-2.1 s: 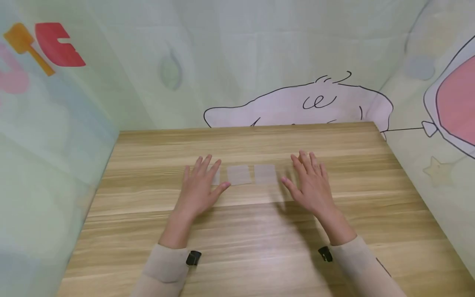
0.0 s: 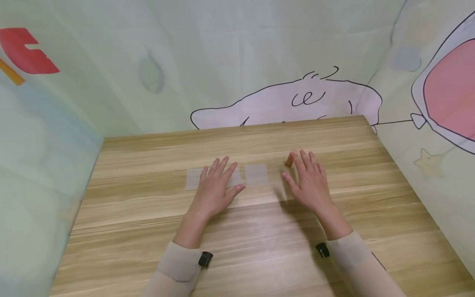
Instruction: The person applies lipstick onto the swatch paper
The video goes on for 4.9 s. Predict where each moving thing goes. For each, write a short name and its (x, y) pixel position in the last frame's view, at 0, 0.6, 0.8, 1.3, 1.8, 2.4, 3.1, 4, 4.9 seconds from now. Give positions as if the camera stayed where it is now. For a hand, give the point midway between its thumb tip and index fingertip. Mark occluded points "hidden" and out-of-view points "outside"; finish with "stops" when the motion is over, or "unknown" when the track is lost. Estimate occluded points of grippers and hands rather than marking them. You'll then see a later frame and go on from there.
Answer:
rose-gold lipstick tube: (288, 163) (288, 163) (288, 163) (288, 163) (288, 163) (288, 162) (287, 162) (279, 172) (280, 171)
rose-gold lipstick cap: (291, 156) (291, 156) (291, 156) (291, 156) (291, 156) (291, 156) (291, 156) (284, 165) (280, 166)
left hand: (232, 173) (238, 173) (240, 173) (247, 173) (251, 173) (254, 171) unknown
right hand: (278, 163) (281, 162) (282, 161) (284, 160) (283, 159) (280, 163) (278, 164) (269, 175) (269, 176)

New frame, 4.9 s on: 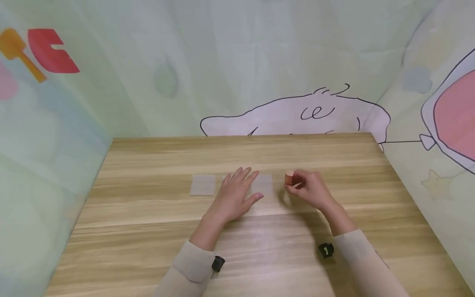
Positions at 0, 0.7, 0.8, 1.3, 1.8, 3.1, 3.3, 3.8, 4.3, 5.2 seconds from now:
rose-gold lipstick tube: (288, 182) (282, 184) (282, 183) (279, 184) (276, 185) (268, 188) (265, 188) (257, 190) (249, 190) (238, 193)
rose-gold lipstick cap: (289, 177) (280, 178) (279, 178) (272, 180) (267, 180) (250, 185) (247, 186) (239, 189) (230, 191) (220, 195)
left hand: (251, 183) (248, 181) (248, 181) (250, 180) (250, 181) (239, 185) (236, 186) (229, 188) (224, 191) (218, 197)
right hand: (277, 186) (270, 184) (269, 184) (265, 184) (260, 185) (248, 189) (246, 189) (238, 192) (231, 194) (222, 197)

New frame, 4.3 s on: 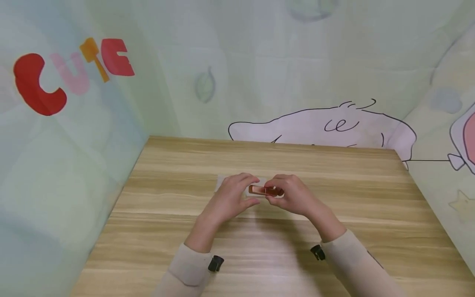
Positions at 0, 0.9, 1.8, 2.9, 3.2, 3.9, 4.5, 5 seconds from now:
rose-gold lipstick tube: (274, 191) (264, 193) (260, 194) (265, 186) stops
rose-gold lipstick cap: (256, 190) (247, 192) (244, 194) (224, 188) (219, 187) (202, 188) (195, 185) (189, 186)
left hand: (250, 190) (245, 194) (241, 195) (222, 189) (219, 189) (203, 187) (195, 186) (188, 186)
right hand: (256, 193) (248, 195) (243, 197) (255, 191) (254, 190) stops

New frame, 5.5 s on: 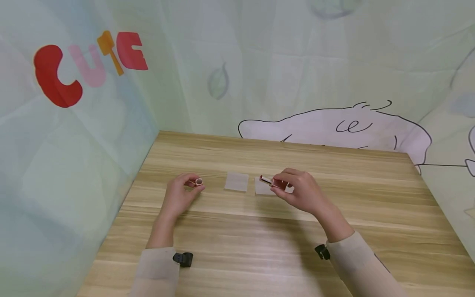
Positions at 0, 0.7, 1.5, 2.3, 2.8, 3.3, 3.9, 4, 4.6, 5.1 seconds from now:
left hand: (195, 183) (192, 181) (191, 184) (198, 176) (220, 177) (229, 181) (236, 181) (238, 181) (242, 181) (246, 182)

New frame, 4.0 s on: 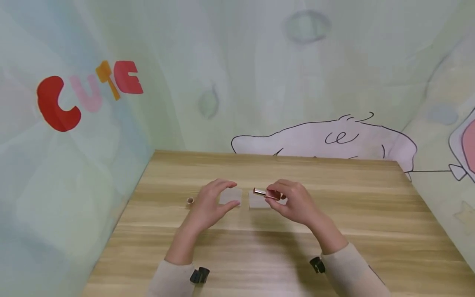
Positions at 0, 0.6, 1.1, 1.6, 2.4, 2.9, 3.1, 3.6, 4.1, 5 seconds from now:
rose-gold lipstick tube: (268, 194) (266, 194) (262, 195) (259, 196) (258, 199) (258, 197) (257, 195) stops
left hand: (230, 193) (234, 193) (238, 194) (244, 195) (247, 200) (245, 198) (244, 196) stops
right hand: (257, 197) (255, 196) (252, 197) (249, 198) (248, 200) (246, 200) (245, 199) (245, 200) (246, 198) (247, 196)

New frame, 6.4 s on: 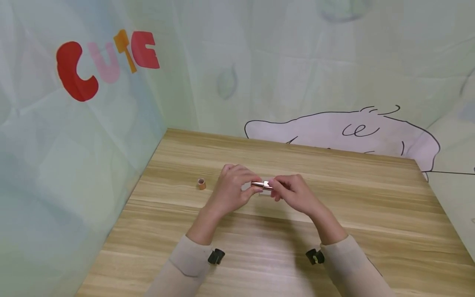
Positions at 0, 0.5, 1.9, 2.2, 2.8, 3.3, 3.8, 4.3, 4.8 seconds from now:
rose-gold lipstick tube: (265, 185) (266, 184) (264, 184) (264, 182) (271, 174) stops
left hand: (253, 185) (253, 184) (252, 185) (252, 182) (245, 180) (232, 178) (228, 180) stops
right hand: (259, 188) (258, 186) (261, 186) (257, 183) (264, 174) stops

